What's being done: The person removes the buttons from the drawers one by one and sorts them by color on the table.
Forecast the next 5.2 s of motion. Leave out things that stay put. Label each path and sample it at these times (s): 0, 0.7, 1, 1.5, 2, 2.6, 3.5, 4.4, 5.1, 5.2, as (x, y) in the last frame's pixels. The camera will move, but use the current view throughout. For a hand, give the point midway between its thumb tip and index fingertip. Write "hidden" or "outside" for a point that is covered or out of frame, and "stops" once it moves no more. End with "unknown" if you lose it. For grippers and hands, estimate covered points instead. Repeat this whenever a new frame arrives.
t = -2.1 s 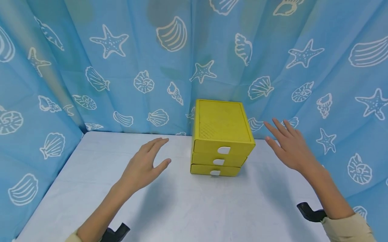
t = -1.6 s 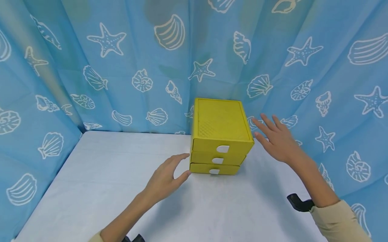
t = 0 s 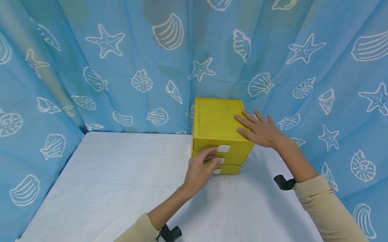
yellow drawer with white handle: (224, 147) (224, 147) (225, 148) (225, 155) (226, 161) (227, 170) (228, 174) stops
pink button with white base: hidden hidden hidden (213, 149) (213, 149) (213, 149) (213, 149) (213, 149) (218, 161) (217, 161)
left hand: (222, 154) (223, 148) (223, 149) (224, 156) (225, 164) (226, 176) (225, 184) (218, 157) (218, 160) (217, 160)

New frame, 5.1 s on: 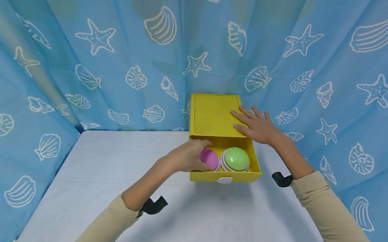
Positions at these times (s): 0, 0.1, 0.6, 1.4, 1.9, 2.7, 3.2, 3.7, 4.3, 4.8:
pink button with white base: (209, 160) (209, 160) (209, 161) (206, 153) (190, 147) (144, 145) (131, 148) (128, 152) (129, 154) (127, 155)
left hand: (214, 157) (214, 158) (213, 162) (213, 152) (199, 144) (151, 143) (137, 145) (134, 149) (134, 151) (136, 146)

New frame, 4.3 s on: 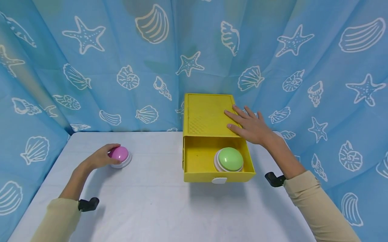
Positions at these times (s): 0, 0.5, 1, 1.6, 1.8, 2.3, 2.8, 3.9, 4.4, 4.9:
green button with white base: (230, 160) (230, 160) (230, 160) (230, 160) (230, 160) (230, 160) (231, 160) (231, 160) (231, 154) (198, 134)
left hand: (127, 153) (129, 147) (152, 138) (195, 138) (210, 141) (231, 149) (234, 154) (233, 157) (232, 150) (199, 131)

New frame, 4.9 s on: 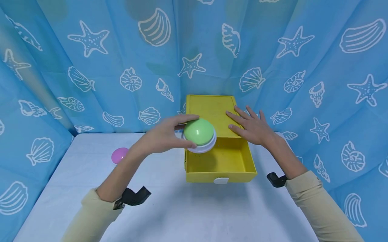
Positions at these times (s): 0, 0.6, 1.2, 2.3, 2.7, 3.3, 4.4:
green button with white base: (199, 134) (148, 136) (114, 149) (98, 155) stops
left hand: (201, 132) (152, 133) (120, 145) (103, 150) (103, 151) (104, 153) (106, 145)

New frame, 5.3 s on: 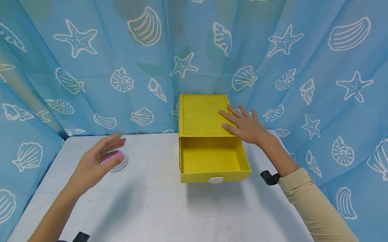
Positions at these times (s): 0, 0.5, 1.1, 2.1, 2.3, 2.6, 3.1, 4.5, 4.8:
yellow drawer with white handle: (215, 169) (215, 169) (215, 169) (215, 169) (216, 168) (215, 164) (213, 158) (210, 145) (210, 145)
left hand: (130, 145) (160, 166) (193, 186) (215, 184) (216, 183) (215, 177) (214, 167) (210, 147) (210, 146)

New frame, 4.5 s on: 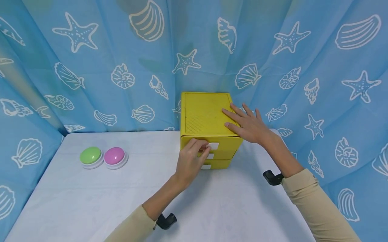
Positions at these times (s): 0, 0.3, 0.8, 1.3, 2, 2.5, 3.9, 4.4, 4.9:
yellow drawer with white handle: (214, 155) (214, 155) (214, 155) (214, 155) (210, 155) (210, 155) (211, 162) (211, 167) (211, 172)
left hand: (212, 147) (212, 145) (211, 147) (209, 153) (209, 156) (209, 156) (210, 164) (210, 171) (210, 177)

